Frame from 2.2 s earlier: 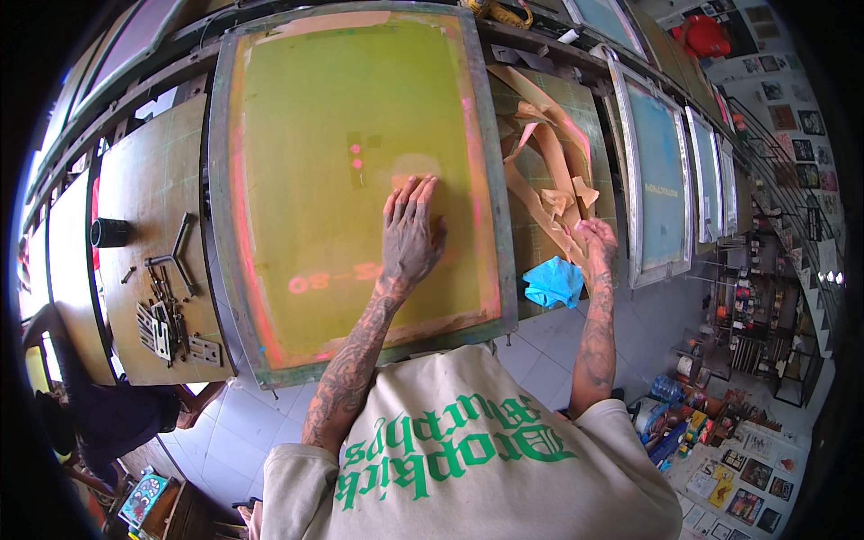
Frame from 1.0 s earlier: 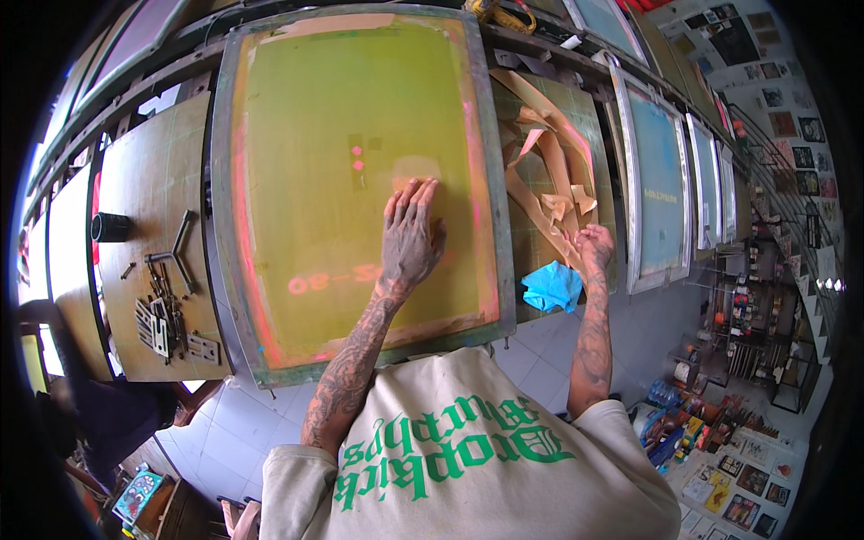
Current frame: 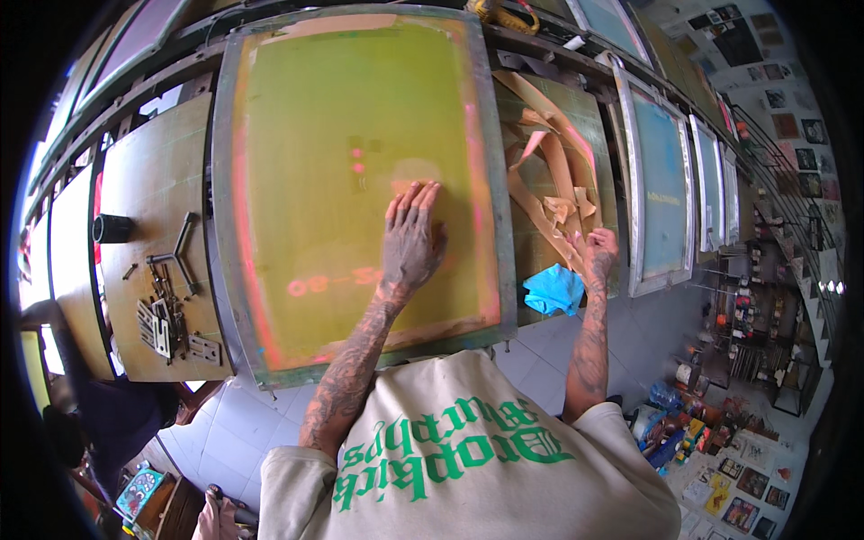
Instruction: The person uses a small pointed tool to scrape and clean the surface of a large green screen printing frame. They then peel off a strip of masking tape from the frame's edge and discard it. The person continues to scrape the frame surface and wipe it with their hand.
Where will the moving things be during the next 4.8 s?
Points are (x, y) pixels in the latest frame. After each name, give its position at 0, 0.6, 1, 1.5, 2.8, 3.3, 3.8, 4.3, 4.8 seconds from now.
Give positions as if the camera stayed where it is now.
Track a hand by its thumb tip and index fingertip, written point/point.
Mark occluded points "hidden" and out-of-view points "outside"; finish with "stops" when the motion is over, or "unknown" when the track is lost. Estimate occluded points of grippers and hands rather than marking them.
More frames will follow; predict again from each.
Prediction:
small pointed tool: hidden (472, 181) (452, 174) (450, 176) (448, 171) stops
left hand: (441, 227)/(436, 185) (439, 236)/(444, 202) stops
right hand: (586, 233)/(595, 230) (483, 193)/(485, 189) (463, 179)/(467, 184) (457, 185)/(462, 188) (453, 181)/(458, 187) (453, 178)/(457, 184) (452, 175)/(456, 180) stops

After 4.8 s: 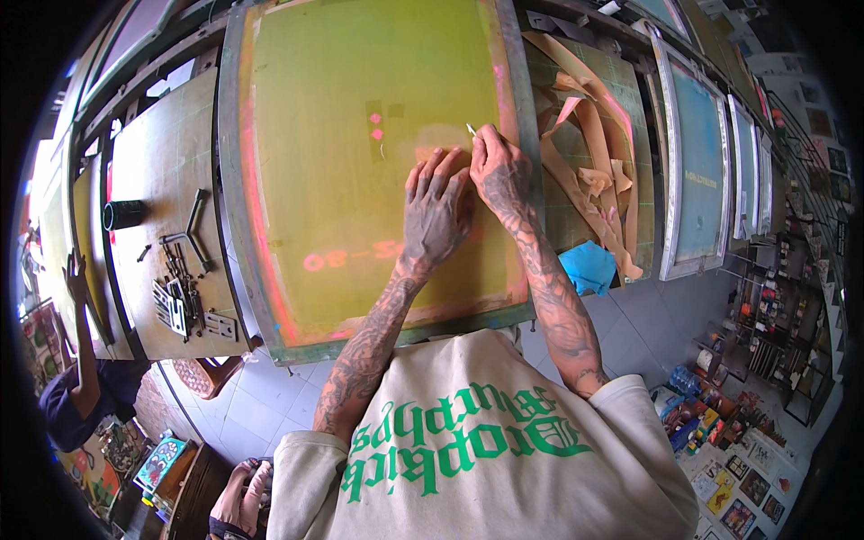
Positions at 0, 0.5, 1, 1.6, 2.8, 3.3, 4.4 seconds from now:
small pointed tool: (471, 130) (484, 125) (473, 133) (496, 118) hidden hidden hidden
right hand: (477, 138)/(482, 142) (483, 135)/(485, 123) (481, 144)/(484, 144) (494, 131)/(494, 127) (616, 178)/(616, 180) (607, 182)/(610, 182) (598, 183)/(601, 184)

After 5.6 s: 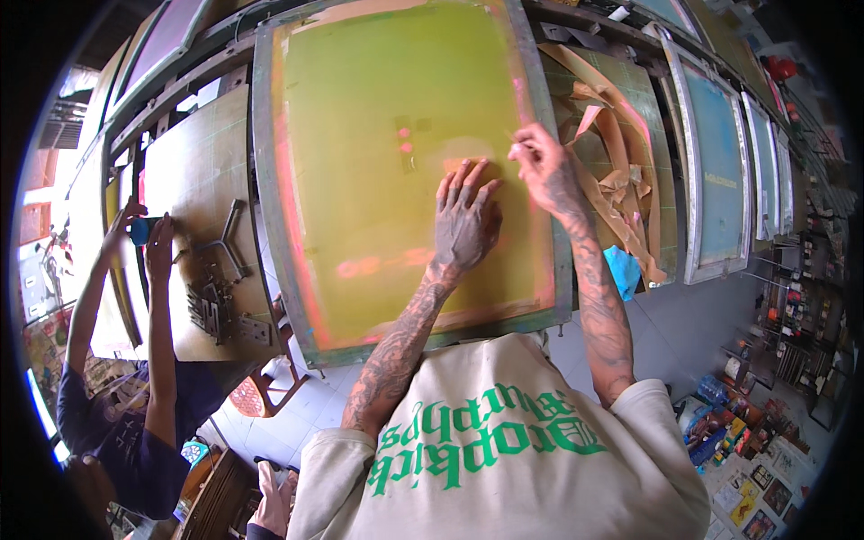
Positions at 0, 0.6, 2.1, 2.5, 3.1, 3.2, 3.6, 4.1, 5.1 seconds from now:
small pointed tool: (513, 144) (426, 166) (431, 167) (428, 167) (428, 168) (423, 170) (428, 169) (428, 168) (420, 169)
left hand: (494, 211)/(496, 183) (416, 211)/(412, 184) (412, 206)/(405, 180) stops
right hand: (518, 146)/(521, 142) (443, 165)/(439, 164) (447, 166)/(446, 163) (443, 164)/(443, 162) (443, 166)/(441, 163) (440, 167)/(437, 164) (443, 169)/(439, 165) (439, 166)/(437, 164) (435, 166)/(431, 163)

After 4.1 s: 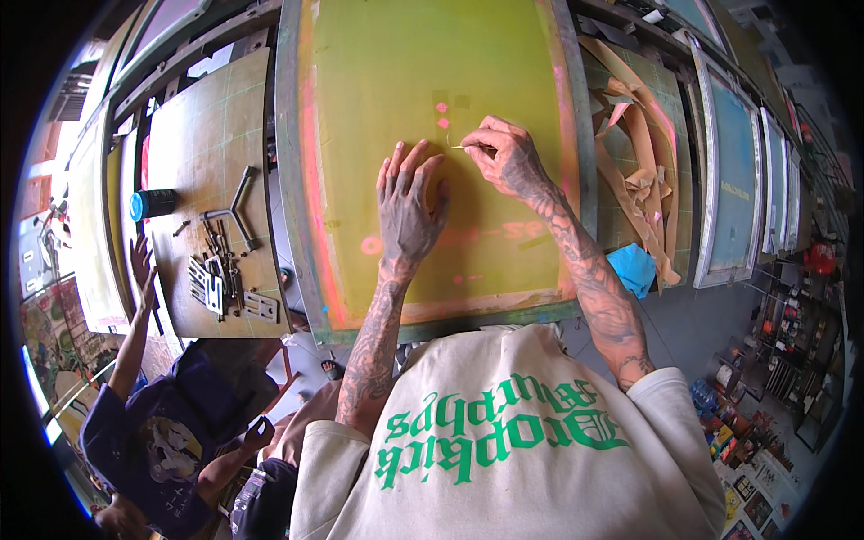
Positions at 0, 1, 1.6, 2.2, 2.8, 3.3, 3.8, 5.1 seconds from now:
right hand: (471, 146)/(470, 143) (467, 146)/(463, 143) (463, 146)/(461, 143) (462, 145)/(458, 142) (457, 147)/(456, 141) (454, 147)/(455, 140) stops

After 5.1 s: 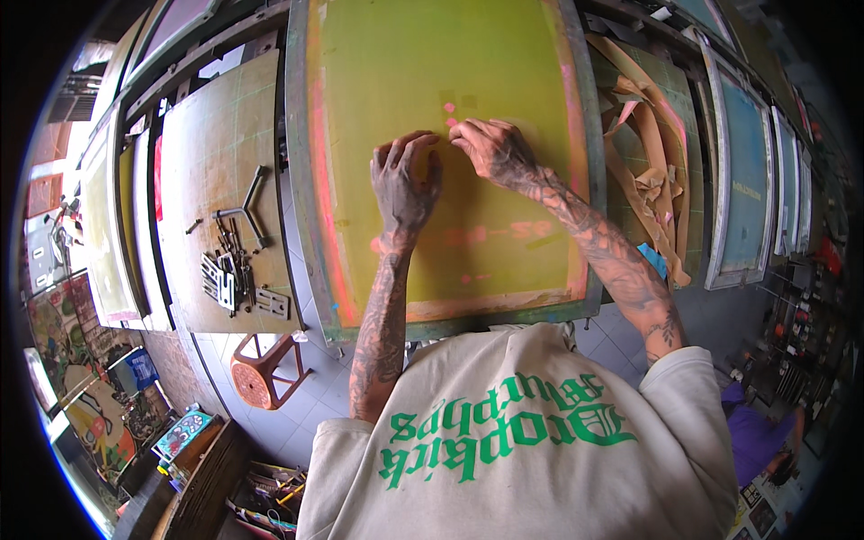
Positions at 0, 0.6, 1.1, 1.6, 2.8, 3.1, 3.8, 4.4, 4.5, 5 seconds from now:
strip of clear tape: (451, 115) (453, 114) (457, 78) hidden (452, 79) (451, 74) hidden hidden hidden hidden
left hand: (434, 155)/(436, 140) (447, 163)/(441, 135) (467, 163)/(439, 116) (468, 163)/(434, 112) (460, 162)/(431, 117) (462, 161)/(432, 117) (458, 159)/(431, 116) stops
right hand: (459, 142)/(461, 138) (460, 102)/(462, 101) (463, 54)/(464, 52) outside (435, 55)/(448, 57) (447, 38)/(457, 44) (646, 73)/(646, 78) (662, 221)/(662, 221) (658, 224)/(659, 220) (655, 225)/(667, 225)

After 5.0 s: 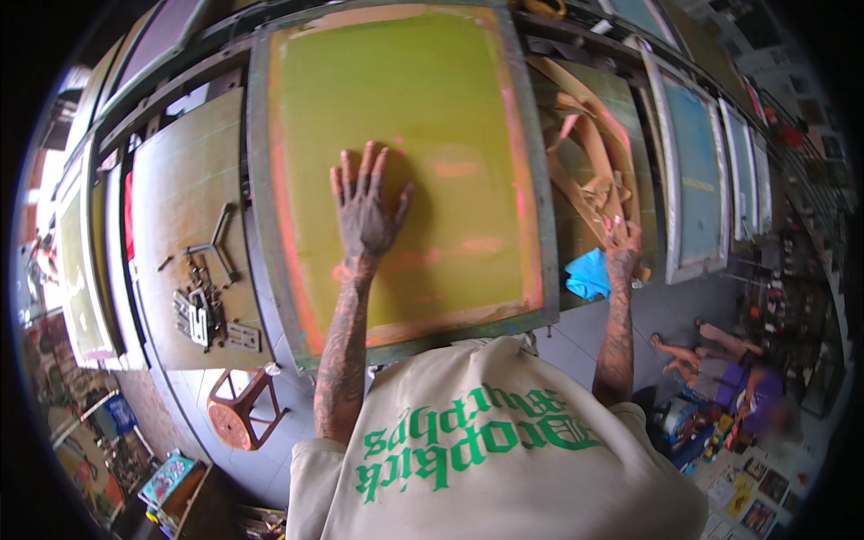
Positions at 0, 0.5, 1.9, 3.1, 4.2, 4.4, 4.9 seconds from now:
right hand: (607, 229)/(619, 227) (607, 238)/(611, 240) (611, 258)/(622, 237) (539, 162)/(534, 157) (437, 127)/(432, 125) (439, 125)/(433, 122) (440, 124)/(428, 110)

